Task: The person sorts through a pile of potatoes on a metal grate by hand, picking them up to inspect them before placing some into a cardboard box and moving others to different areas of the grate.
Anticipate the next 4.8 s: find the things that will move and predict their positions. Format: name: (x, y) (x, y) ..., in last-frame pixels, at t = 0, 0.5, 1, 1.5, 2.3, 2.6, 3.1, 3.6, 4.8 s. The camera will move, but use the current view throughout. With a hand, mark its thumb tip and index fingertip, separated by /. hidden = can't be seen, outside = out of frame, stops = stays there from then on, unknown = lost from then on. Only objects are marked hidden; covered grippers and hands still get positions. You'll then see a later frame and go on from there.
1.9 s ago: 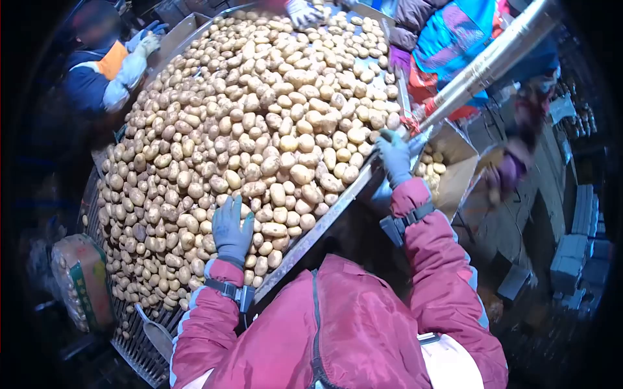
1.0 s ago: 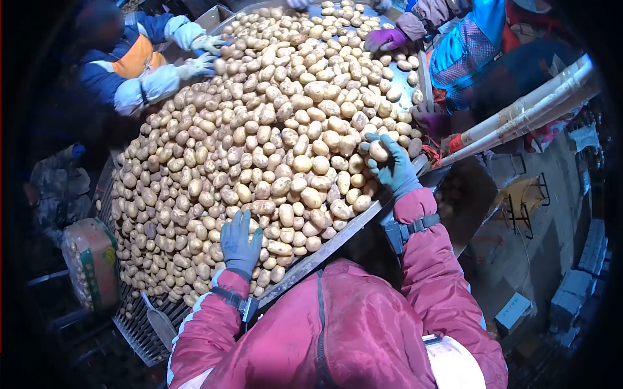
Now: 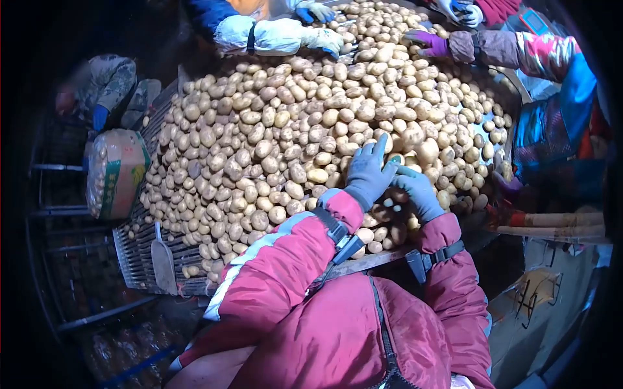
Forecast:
small oval yellow potato: (397, 197) (413, 224) (376, 241) (381, 221) (389, 188) (398, 219) (388, 264) hidden (373, 335)
large pinkish potato: hidden hidden hidden (362, 183) (362, 173) (383, 186) (384, 228) (306, 265) (394, 316)
left hand: (391, 170)/(382, 144) (282, 164)/(267, 152) (250, 215)/(228, 205) (285, 213)/(267, 196) unknown
right hand: (392, 178)/(387, 171) (411, 199)/(401, 195) (372, 219)/(360, 221) (376, 170)/(372, 156) (360, 183)/(361, 163) (396, 185)/(381, 183) (394, 243)/(389, 229) (301, 282)/(315, 253) (383, 322)/(391, 313)

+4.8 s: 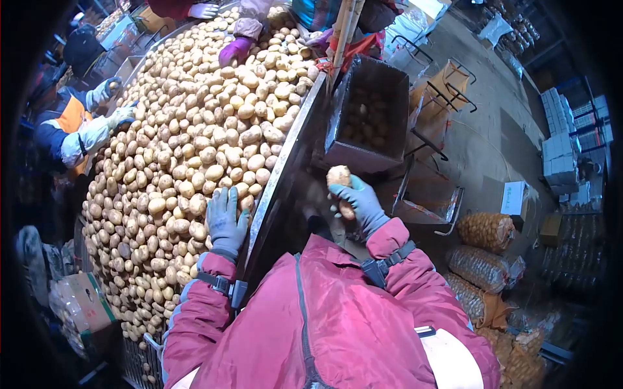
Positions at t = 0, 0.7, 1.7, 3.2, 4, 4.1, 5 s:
small oval yellow potato: (347, 209) (390, 192) hidden hidden hidden hidden hidden
large pinkish potato: (339, 178) (392, 167) hidden hidden hidden hidden hidden
small round tan potato: hidden hidden hidden hidden (167, 213) (170, 210) (234, 214)
pinkish tan potato: hidden hidden hidden hidden (116, 255) (120, 254) (214, 209)
left hand: (243, 213)/(233, 190) (244, 213)/(234, 190) (248, 213)/(238, 194) (156, 248)/(146, 245) (134, 252)/(124, 246) (136, 248)/(127, 241) (201, 212)/(213, 201)
right hand: (334, 188)/(334, 179) (389, 166)/(386, 169) (316, 111)/(309, 114) (162, 189)/(156, 179) (167, 222)/(164, 208) (161, 212)/(163, 210) (208, 209)/(211, 217)

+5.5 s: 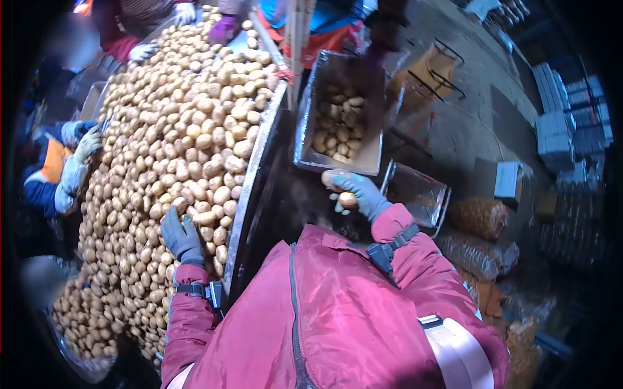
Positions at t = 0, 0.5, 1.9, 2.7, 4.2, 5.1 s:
small round tan potato: (348, 200) (409, 205) hidden hidden hidden hidden
round yellow potato: hidden hidden hidden (191, 241) (173, 236) (173, 241)
left hand: (186, 219)/(172, 207) (190, 222)/(173, 208) (153, 303)/(139, 299) (158, 235)/(145, 232) (150, 277)/(138, 273) (122, 257)/(124, 241)
right hand: (335, 178)/(330, 179) (409, 180)/(402, 190) (152, 260)/(143, 246) (186, 245)/(172, 239) (175, 232)/(169, 228) (155, 225)/(161, 235)

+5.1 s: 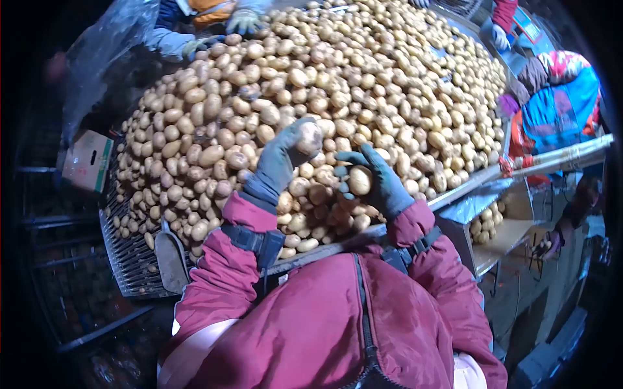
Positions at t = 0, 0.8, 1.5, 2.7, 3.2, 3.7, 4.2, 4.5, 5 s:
brown-spotted oval potato: hidden hidden hidden (229, 136) (282, 160) (376, 188) (400, 140) stops
left hand: (298, 132)/(310, 122) (244, 174)/(235, 161) (214, 182)/(201, 170) (232, 137)/(228, 128) (273, 169)/(273, 144) (324, 178)/(324, 155) (330, 154)/(326, 129) (323, 154)/(320, 130) (332, 158)/(325, 131)
right hand: (365, 153)/(346, 159) (509, 196)/(509, 188) (300, 181)/(297, 179) (301, 184)/(295, 173) (319, 169)/(309, 170) (375, 179)/(369, 169) (419, 162)/(414, 153) (405, 160)/(403, 151) (388, 161)/(398, 148)

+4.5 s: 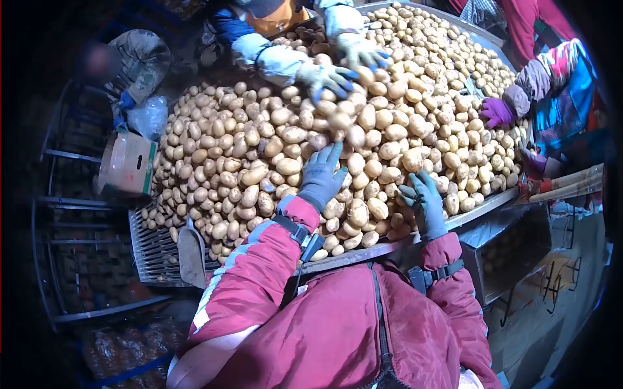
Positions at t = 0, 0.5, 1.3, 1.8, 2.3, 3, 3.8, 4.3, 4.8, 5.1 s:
purple-blotched potato: hidden hidden hidden hidden hidden hidden (341, 152) (344, 154) (368, 179) (371, 183)
left hand: (340, 171)/(338, 147) (346, 175)/(341, 148) (268, 153)/(249, 138) (290, 134)/(277, 124) (275, 129)/(273, 120) (310, 111)/(302, 105) (300, 118)/(293, 105) (354, 171)/(346, 150) (353, 196)/(347, 170) (335, 202)/(333, 181)
right hand: (415, 180)/(416, 171) (398, 181)/(412, 168) (313, 208)/(312, 186) (321, 202)/(312, 183) (345, 188)/(334, 178) (353, 163)/(344, 158) (360, 68)/(359, 66) (395, 111)/(386, 116) (373, 178)/(364, 177) (381, 181)/(367, 179)

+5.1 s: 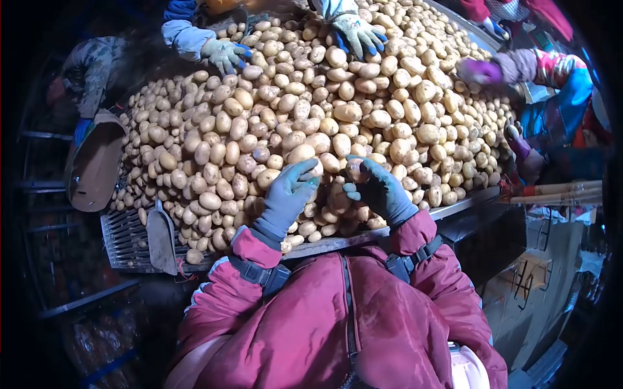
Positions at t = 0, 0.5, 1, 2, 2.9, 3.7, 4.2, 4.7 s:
purple-blotched potato: (357, 170) (390, 200) (453, 273) (447, 310) hidden hidden hidden hidden
smooth tan potato: hidden hidden hidden hidden hidden (444, 145) (418, 193) (399, 214)
brownish potato: hidden hidden hidden hidden hidden hidden (404, 168) (389, 195)
left hand: (319, 189)/(317, 165) (374, 207)/(384, 187) (372, 191)/(386, 167) (371, 191)/(384, 166) (373, 193)/(383, 165) (402, 162)/(400, 140) (407, 172)/(403, 156) (370, 190)/(369, 174)
right hand: (368, 168)/(352, 164) (396, 195)/(380, 190) (460, 274)/(452, 262) (453, 310)/(448, 302) (461, 256)/(453, 249) (444, 141)/(435, 142) (418, 173)/(404, 180) (401, 188)/(387, 193)

